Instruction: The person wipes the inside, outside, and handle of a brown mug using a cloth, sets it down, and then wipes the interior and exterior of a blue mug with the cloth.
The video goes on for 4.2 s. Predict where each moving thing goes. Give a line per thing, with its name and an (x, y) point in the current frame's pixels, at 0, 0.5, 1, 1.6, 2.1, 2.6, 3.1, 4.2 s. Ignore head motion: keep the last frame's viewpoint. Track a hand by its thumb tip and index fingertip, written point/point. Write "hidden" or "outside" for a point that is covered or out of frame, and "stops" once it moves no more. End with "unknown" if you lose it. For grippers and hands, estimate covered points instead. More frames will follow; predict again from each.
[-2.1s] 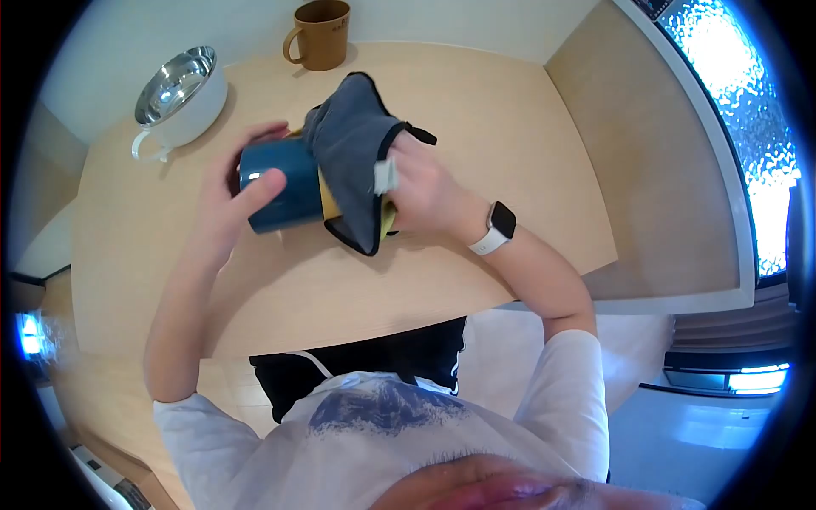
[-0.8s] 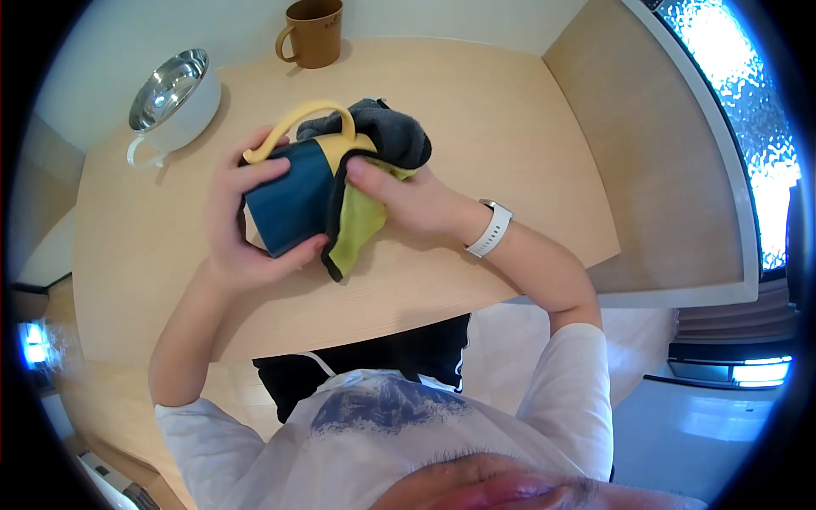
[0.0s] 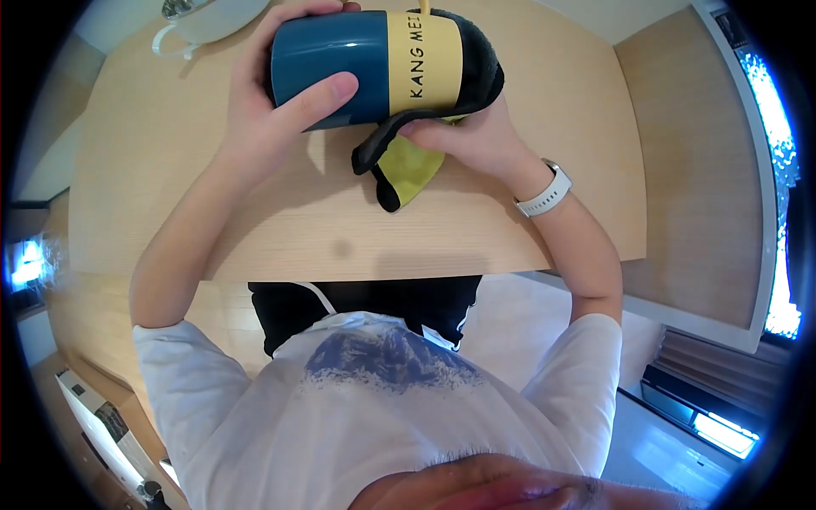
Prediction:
blue and yellow mug: (366, 68) (376, 67) (372, 82) (374, 72) (373, 69) (380, 75) (386, 63) (395, 83)
gray and green cloth: (421, 140) (427, 131) (452, 93) (440, 116) (429, 125) (449, 115) (436, 106) (472, 106)
left hand: (343, 79)/(337, 7) (369, 109)/(349, 12) (378, 142)/(361, 35) (372, 120)/(348, 17) (367, 97)/(338, 15) (381, 132)/(348, 19) (379, 106)/(329, 4) (386, 136)/(371, 39)
right hand: (392, 139)/(404, 46) (401, 125)/(409, 48) (418, 93)/(418, 42) (395, 122)/(411, 38) (385, 143)/(401, 42) (401, 129)/(413, 41) (426, 78)/(419, 55) (457, 77)/(438, 45)

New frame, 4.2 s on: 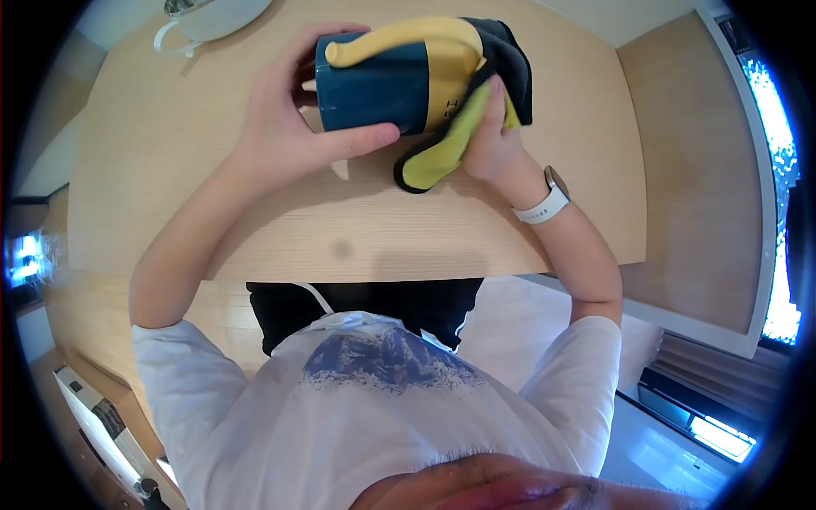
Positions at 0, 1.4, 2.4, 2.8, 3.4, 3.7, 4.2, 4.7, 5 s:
blue and yellow mug: (395, 83) (384, 95) (382, 91) (401, 110) (440, 103) (434, 99) (396, 116) (372, 122) (358, 125)
gray and green cloth: (474, 108) (459, 108) (440, 85) (476, 104) (504, 133) (513, 118) (535, 81) (382, 147) (419, 161)
left hand: (386, 138)/(372, 37) (328, 101)/(374, 105) (397, 182)/outside (430, 200)/outside (385, 149)/(392, 43) (375, 123)/(393, 47) (338, 75)/(353, 52) (364, 114)/(375, 88) (386, 185)/(400, 90)
right hand: (460, 78)/(441, 45) (453, 63)/(410, 68) (382, 143)/(424, 54) (425, 141)/(414, 69) (498, 76)/(444, 34) (531, 54)/(462, 19) (623, 73)/(520, 25) (408, 90)/(427, 53) (436, 138)/(427, 138)

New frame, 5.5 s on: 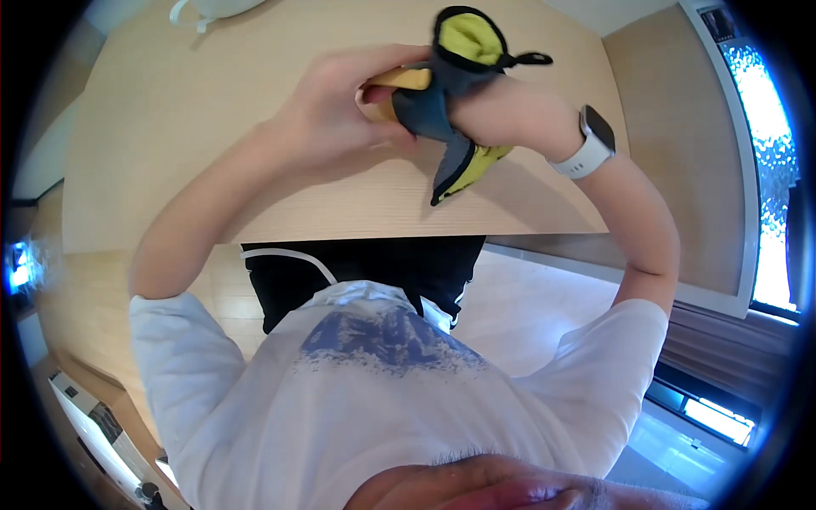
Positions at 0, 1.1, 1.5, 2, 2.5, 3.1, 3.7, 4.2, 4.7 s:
blue and yellow mug: (418, 102) (402, 39) (376, 54) (319, 81) (416, 83) (441, 61) (402, 63) (406, 41) (415, 25)
gray and green cloth: (465, 89) (538, 54) (462, 81) (413, 76) (484, 66) (489, 146) (449, 151) (503, 62) (514, 31)
left hand: (402, 140)/(426, 68) (350, 8)/(390, 17) (376, 29)/(392, 31) (339, 38)/(377, 47) (389, 47)/(413, 38) (391, 92)/outside (359, 133)/(351, 4) (405, 49)/(384, 10) (379, 33)/outside
right hand: (424, 126)/(405, 108) (529, 67)/(529, 39) (483, 38)/(542, 22) (442, 12)/(475, 28) (428, 126)/(412, 80) (399, 99)/(373, 71) (363, 107)/(332, 80) (405, 99)/(368, 52) (401, 76)/(374, 49)

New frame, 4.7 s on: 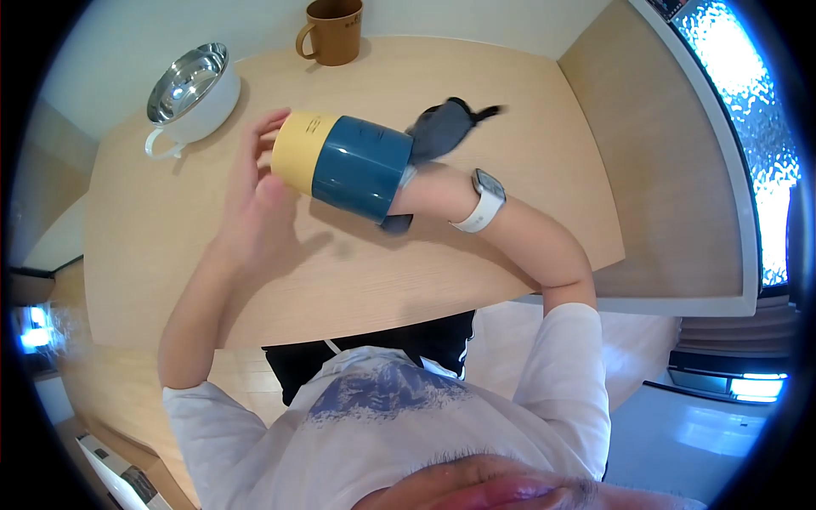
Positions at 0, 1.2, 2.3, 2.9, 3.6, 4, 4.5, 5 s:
blue and yellow mug: (342, 163) (341, 204) (330, 202) (338, 214) (334, 229) (337, 208) (302, 159) (323, 180)
gray and green cloth: (440, 130) (433, 179) (405, 201) (408, 257) (407, 268) (439, 200) (425, 145) (358, 198)
left hand: (305, 199)/(282, 116) (329, 232)/(290, 147) (264, 175)/(302, 140) (309, 246)/(319, 175) (326, 275)/(291, 202) (334, 239)/(313, 158) (306, 205)/(254, 137) (350, 208)/(321, 150)
right hand: (344, 213)/(318, 186) (333, 222)/(308, 206) (329, 239)/(297, 210) (318, 249)/(292, 224) (326, 242)/(303, 220) (360, 231)/(340, 211) (389, 141)/(370, 107) (358, 178)/(389, 148)

